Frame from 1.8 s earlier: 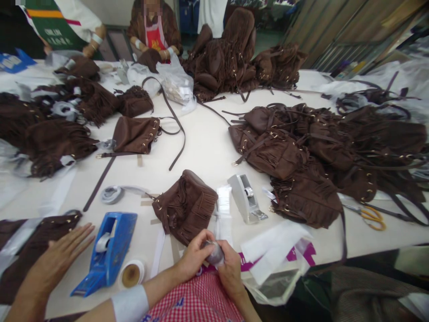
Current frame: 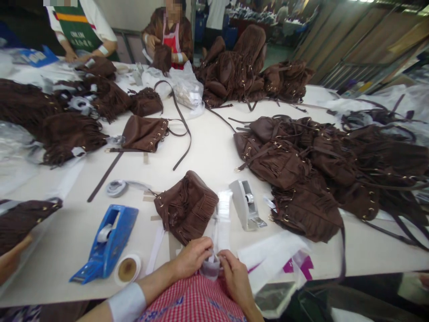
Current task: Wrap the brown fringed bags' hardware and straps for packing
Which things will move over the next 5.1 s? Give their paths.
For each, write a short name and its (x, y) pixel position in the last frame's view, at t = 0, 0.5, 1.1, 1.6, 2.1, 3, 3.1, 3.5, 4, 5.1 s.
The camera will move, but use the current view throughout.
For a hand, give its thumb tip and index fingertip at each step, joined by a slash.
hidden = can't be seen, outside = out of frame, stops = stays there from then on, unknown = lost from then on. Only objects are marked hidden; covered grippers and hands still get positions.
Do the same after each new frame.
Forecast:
coiled strap wrapped in white tissue: (211, 266) (211, 268) (210, 268) (210, 269) (212, 265) (214, 267) (217, 266) (218, 252) (216, 255) (214, 264)
left hand: (210, 254)/(209, 258) (212, 256)/(208, 262) (209, 257)/(207, 260) (208, 258)/(206, 257) (212, 255)/(211, 251) (214, 257)/(214, 252) stops
right hand: (219, 257)/(214, 262) (218, 250)/(224, 238) (211, 252)/(207, 249) (209, 256)/(204, 249) (216, 247)/(212, 251) (220, 248)/(216, 251) (225, 247)/(221, 248) (228, 242)/(224, 242) (224, 245)/(219, 246) (220, 252)/(214, 255)

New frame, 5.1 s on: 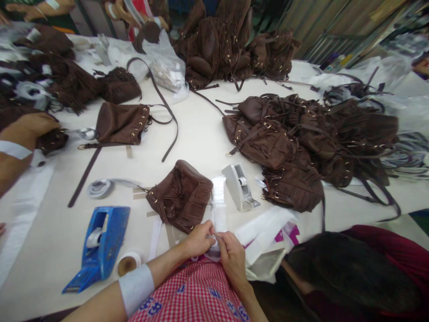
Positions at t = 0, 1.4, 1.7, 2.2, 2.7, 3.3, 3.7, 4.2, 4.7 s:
coiled strap wrapped in white tissue: (214, 249) (207, 253) (212, 248) (211, 249) (213, 250) (215, 249) (214, 245) (214, 239) (210, 238)
left hand: (212, 242)/(214, 238) (201, 238)/(212, 239) (199, 241)/(213, 238) (211, 244)/(210, 247) (209, 243)/(212, 244) (210, 245)/(214, 245) (210, 239)/(213, 242) (208, 234)/(214, 237) (202, 241)/(211, 240)
right hand: (219, 237)/(214, 240) (215, 248)/(210, 242) (219, 244)/(214, 235) (216, 241)/(215, 244) (216, 242)/(214, 240) (217, 243)/(216, 245) (216, 240)/(213, 243) (218, 231)/(211, 235) (209, 239)/(210, 243)

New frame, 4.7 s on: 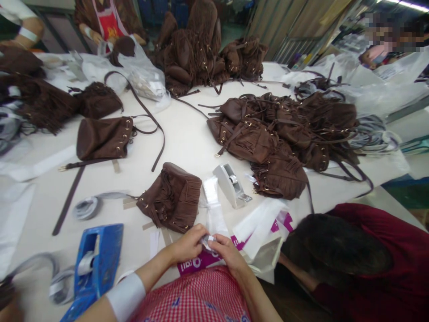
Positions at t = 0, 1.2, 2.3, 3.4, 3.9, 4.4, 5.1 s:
coiled strap wrapped in white tissue: (208, 241) (209, 240) (210, 239) (205, 222) (210, 213) (210, 216) (210, 218)
left hand: (201, 246)/(210, 243) (209, 242)/(209, 241) (209, 239)/(204, 243) (207, 219)/(201, 224) (211, 212)/(205, 217) (211, 213)/(205, 219) (211, 216)/(204, 222)
right hand: (208, 243)/(209, 247) (211, 242)/(210, 243) (211, 244)/(207, 228) (249, 192)/(251, 196) (242, 216)/(244, 225) (215, 221)/(217, 230) (212, 220)/(217, 227)

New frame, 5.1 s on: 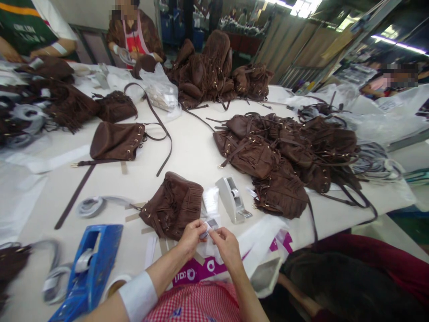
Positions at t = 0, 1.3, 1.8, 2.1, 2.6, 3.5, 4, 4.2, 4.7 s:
coiled strap wrapped in white tissue: (210, 227) (212, 237) (212, 238) (215, 236) (216, 236) (219, 241) (218, 235) (218, 233) (214, 227)
left hand: (211, 225)/(204, 231) (213, 233)/(209, 237) (212, 236)/(212, 239) (214, 240)/(214, 234) (209, 246)/(218, 234) (213, 242)/(220, 241) (214, 235)/(213, 236) (211, 234)/(212, 235) (207, 230)/(212, 234)
right hand: (211, 230)/(216, 238) (212, 237)/(217, 244) (212, 241)/(214, 245) (217, 241)/(218, 248) (220, 242)/(222, 252) (223, 247)/(224, 260) (222, 240)/(222, 251) (221, 238)/(223, 251) (216, 229)/(217, 237)

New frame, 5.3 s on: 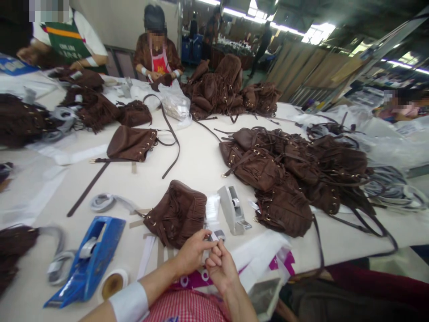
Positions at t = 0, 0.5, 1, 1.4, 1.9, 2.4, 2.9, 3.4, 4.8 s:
coiled strap wrapped in white tissue: (217, 238) (220, 248) (221, 264) (216, 263) (214, 264) (214, 271) (227, 270) (218, 253) (216, 261)
left hand: (205, 250)/(217, 247) (212, 251)/(217, 243) (214, 261)/(218, 250) (212, 261)/(217, 254) (211, 261)/(214, 256) (208, 257)/(214, 261) (211, 255)/(215, 252) (210, 251)/(211, 262) (208, 262)/(213, 260)
right hand: (217, 235)/(218, 249) (223, 253)/(225, 262) (227, 276)/(222, 274) (219, 264)/(216, 248) (216, 257)/(214, 252) (213, 261)/(213, 249) (221, 256)/(216, 245) (217, 259)/(214, 251) (215, 261)/(215, 264)

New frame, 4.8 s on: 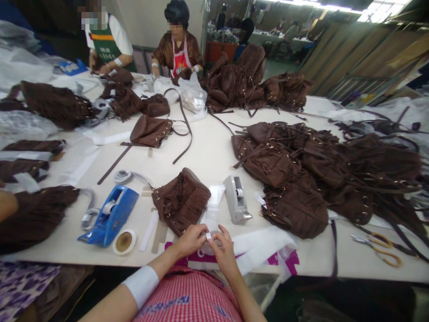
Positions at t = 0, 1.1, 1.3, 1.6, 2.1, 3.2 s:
coiled strap wrapped in white tissue: (212, 240) (215, 247) (215, 248) (214, 244) (210, 247) (199, 262)
left hand: (203, 238)/(209, 238) (206, 234)/(208, 242) (207, 240)/(210, 246) (208, 242)/(209, 247) (206, 236)/(206, 240) (190, 256)/(201, 252)
right hand: (211, 240)/(210, 243) (212, 246)/(212, 251) (212, 248)/(212, 251) (212, 249)/(211, 253) (208, 252)/(208, 257) (203, 270)/(200, 256)

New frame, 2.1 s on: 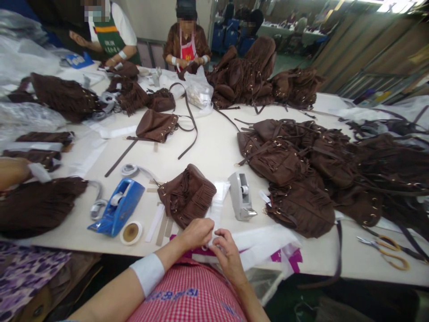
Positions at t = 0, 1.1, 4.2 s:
coiled strap wrapped in white tissue: (214, 241) (202, 255) hidden
left hand: (209, 230)/(210, 234) (194, 248)/(204, 245) unknown
right hand: (211, 245)/(211, 250) (206, 262)/(203, 249) unknown

